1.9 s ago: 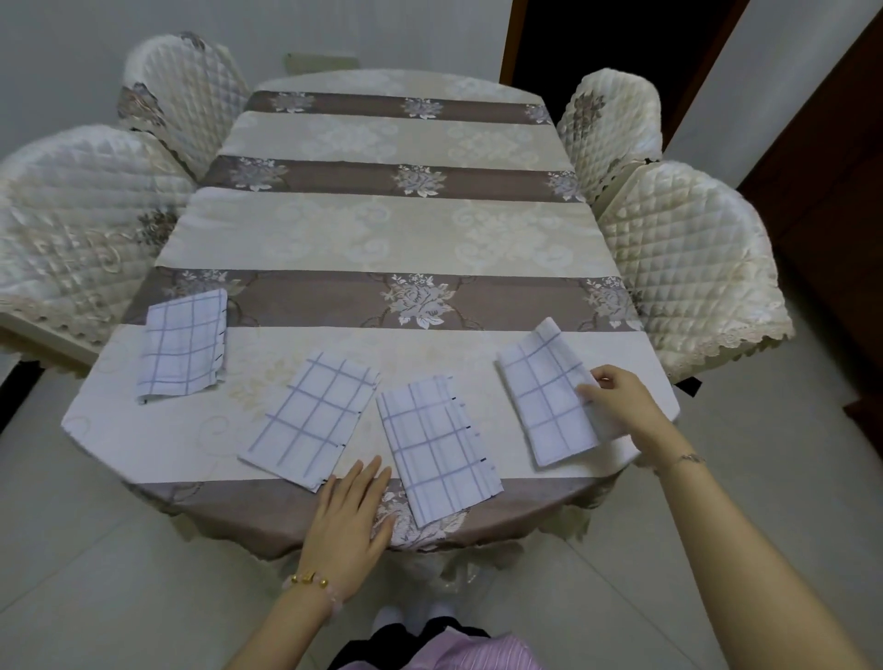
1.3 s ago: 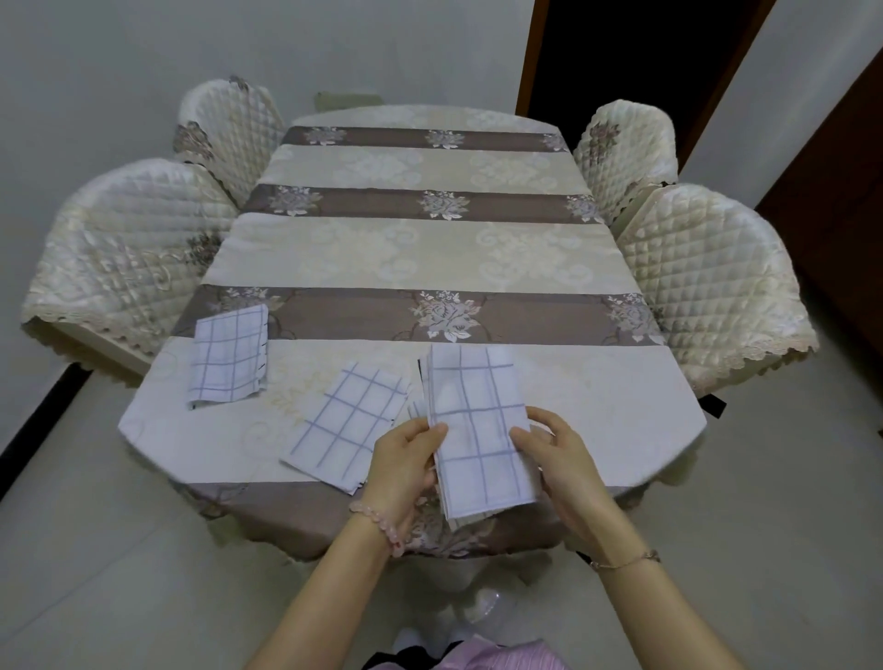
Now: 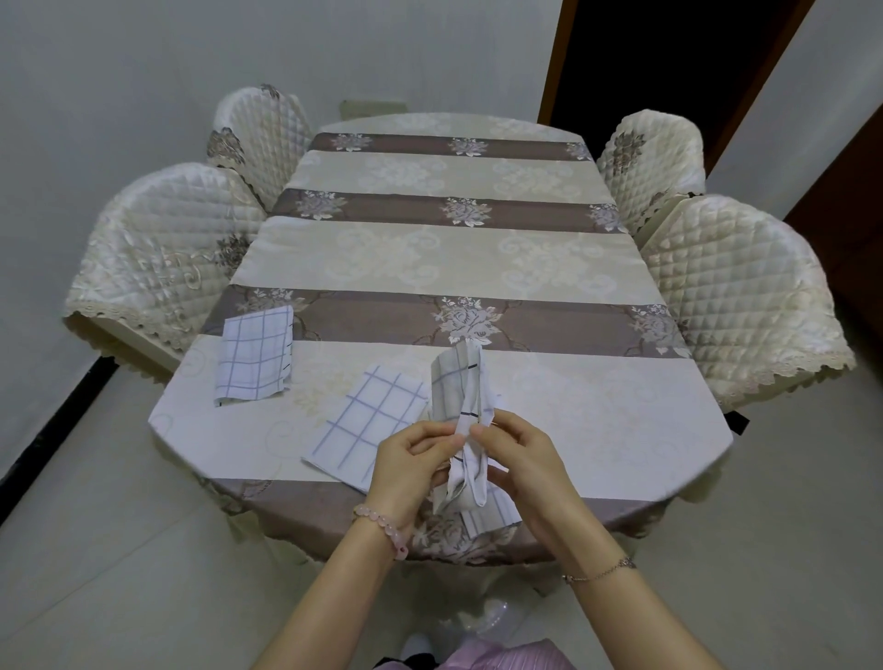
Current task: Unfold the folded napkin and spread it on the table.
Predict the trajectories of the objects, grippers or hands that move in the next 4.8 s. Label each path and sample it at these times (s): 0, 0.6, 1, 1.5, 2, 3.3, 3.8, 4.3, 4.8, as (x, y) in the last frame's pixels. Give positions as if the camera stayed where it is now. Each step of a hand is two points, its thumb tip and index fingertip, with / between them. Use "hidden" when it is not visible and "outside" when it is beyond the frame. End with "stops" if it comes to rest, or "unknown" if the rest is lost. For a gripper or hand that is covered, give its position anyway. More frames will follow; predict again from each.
white grid-patterned napkin: (464, 421) (464, 424) (491, 454) (473, 442) (473, 436) (488, 438) (469, 456) (452, 410) (458, 427)
left hand: (461, 437)/(463, 431) (364, 431)/(370, 422) (474, 388)/(462, 343) (482, 359)/(470, 377) (445, 368)/(453, 370) (400, 471)/(400, 471) (391, 424)/(397, 421) (278, 319)/(291, 323) (313, 382)/(308, 388)
right hand: (473, 427)/(464, 429) (549, 415)/(543, 427) (531, 400)/(519, 407) (533, 367)/(536, 367) (511, 368)/(507, 379) (469, 439)/(471, 406) (480, 407)/(484, 424) (598, 302)/(592, 319) (584, 345)/(583, 360)

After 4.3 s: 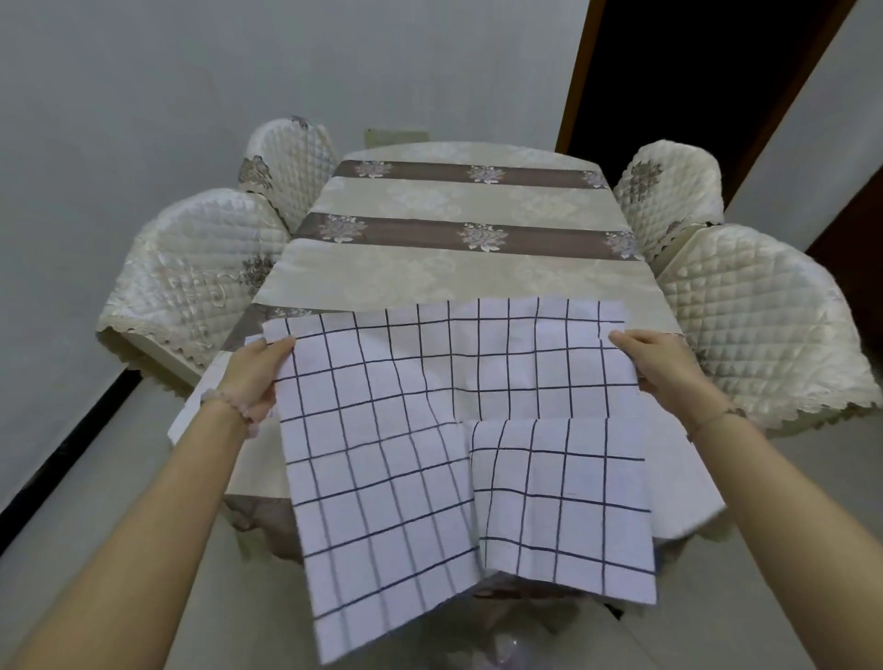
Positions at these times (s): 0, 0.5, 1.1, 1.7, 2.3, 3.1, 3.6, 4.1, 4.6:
white grid-patterned napkin: (462, 435) (468, 445) (475, 458) (721, 552) outside outside outside (762, 125) (632, 139)
left hand: (295, 340)/(308, 344) (327, 401)/(322, 407) (325, 426)/(326, 430) (549, 382)/(550, 383) outside outside (802, 216)/(812, 218) (719, 97)/(731, 92) (602, 147)/(611, 141)
right hand: (611, 331)/(604, 347) (597, 373)/(597, 387) (616, 438)/(618, 443) outside outside outside outside (747, 83)/(745, 86) (600, 102)/(604, 103)

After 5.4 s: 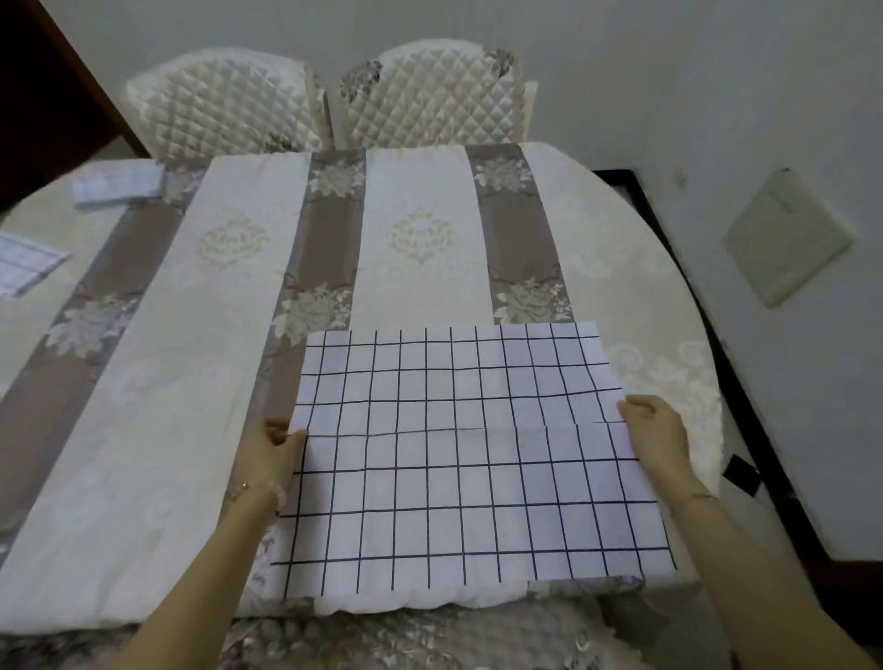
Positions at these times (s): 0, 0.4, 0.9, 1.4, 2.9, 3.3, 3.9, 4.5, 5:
white grid-patterned napkin: (464, 442) (461, 446) (457, 446) (445, 427) stops
left hand: (306, 428)/(294, 427) (365, 459)/(347, 421) (358, 456)/(340, 407) (248, 580)/(255, 589) outside outside outside outside outside
right hand: (620, 403)/(625, 399) (588, 495)/(581, 471) (590, 501)/(583, 458) (524, 587)/(516, 607) outside outside outside outside outside

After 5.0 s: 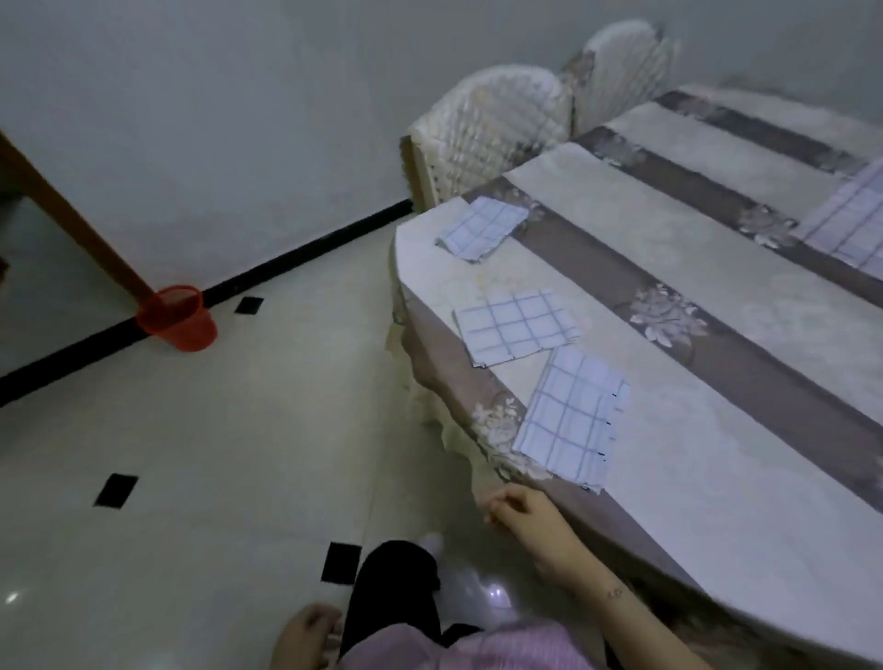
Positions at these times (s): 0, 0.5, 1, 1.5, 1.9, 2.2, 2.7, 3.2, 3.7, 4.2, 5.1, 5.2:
white grid-patterned napkin: (573, 416) (573, 416) (564, 413) (621, 419) (630, 387) (600, 404) (586, 394) (576, 404) (623, 421) (631, 381) (621, 433) (631, 429)
left hand: (336, 615)/(344, 627) (496, 379)/(504, 376) (515, 381)/(495, 404) (533, 376)/(546, 362) (634, 394)/(647, 370) (606, 373)/(625, 367) (528, 338)/(531, 334) (605, 469)/(617, 440) (602, 372)/(588, 381) (576, 256)/(569, 261) (540, 372)/(530, 381) (550, 372)/(543, 388)
right hand: (490, 506)/(479, 511) (598, 425)/(622, 426) (592, 425)/(603, 433) (649, 422)/(664, 426) (651, 392)/(634, 374) (640, 388)/(624, 379) (670, 452)/(658, 445) (628, 479)/(635, 452) (684, 449)/(665, 449) (794, 438)/(775, 435) (628, 408)/(644, 394) (573, 389)/(590, 374)

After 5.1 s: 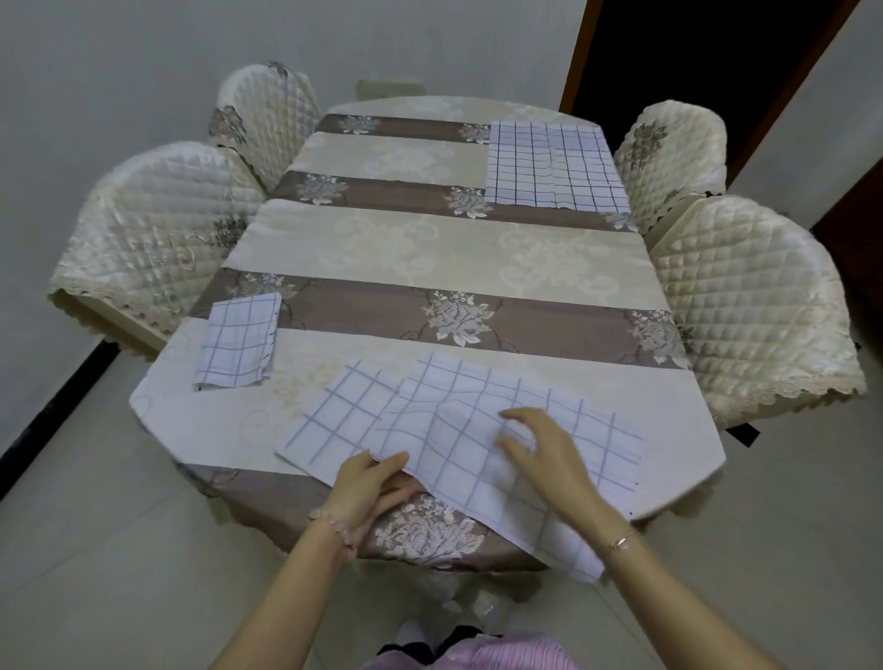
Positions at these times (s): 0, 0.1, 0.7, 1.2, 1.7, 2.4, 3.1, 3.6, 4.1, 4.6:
white grid-patterned napkin: (504, 453) (510, 449) (499, 435) (486, 420) (477, 470) (482, 479) (220, 545) outside outside outside
left hand: (408, 458)/(403, 467) (418, 454)/(421, 468) (429, 401)/(427, 400) (298, 320)/(305, 331) (323, 385)/(328, 398) (329, 455)/(323, 444) outside outside outside outside
right hand: (498, 436)/(498, 412) (450, 460)/(451, 431) (529, 382)/(526, 399) (640, 334)/(640, 352) (622, 382)/(631, 403) (637, 495)/(638, 498) (355, 385)/(377, 396) (59, 508)/(63, 522) outside outside

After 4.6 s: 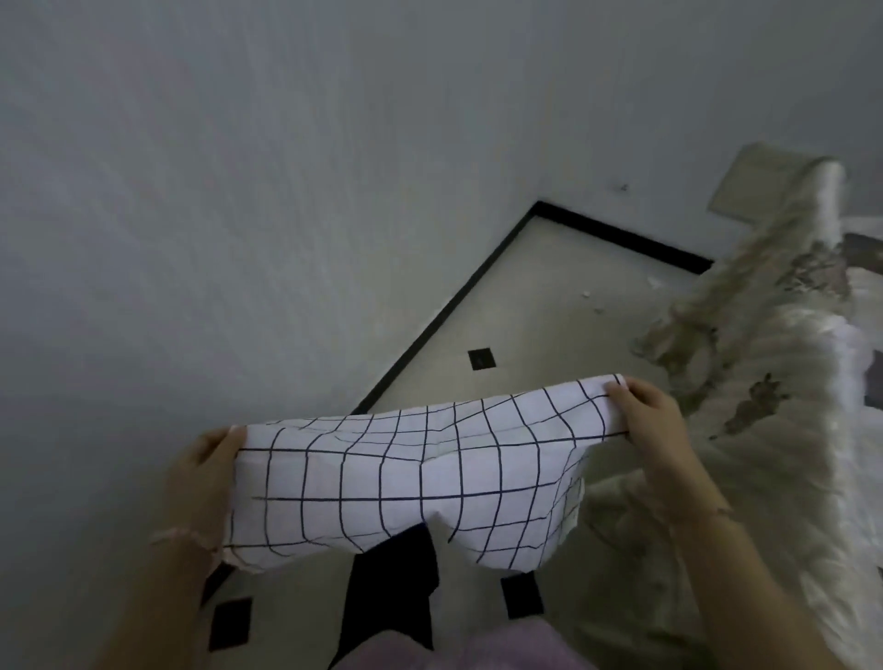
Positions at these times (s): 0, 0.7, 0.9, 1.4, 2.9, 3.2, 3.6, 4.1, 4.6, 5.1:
white grid-patterned napkin: (424, 472) (567, 259) (620, 230) (861, 164) outside stops
left hand: (241, 430)/(247, 426) (521, 165)/(524, 168) (587, 136)/(588, 141) (825, 49)/(832, 47) outside outside outside (877, 295)/outside outside outside
right hand: (609, 386)/(600, 390) (747, 241)/(734, 234) (806, 207)/(792, 201) outside outside outside outside outside outside outside

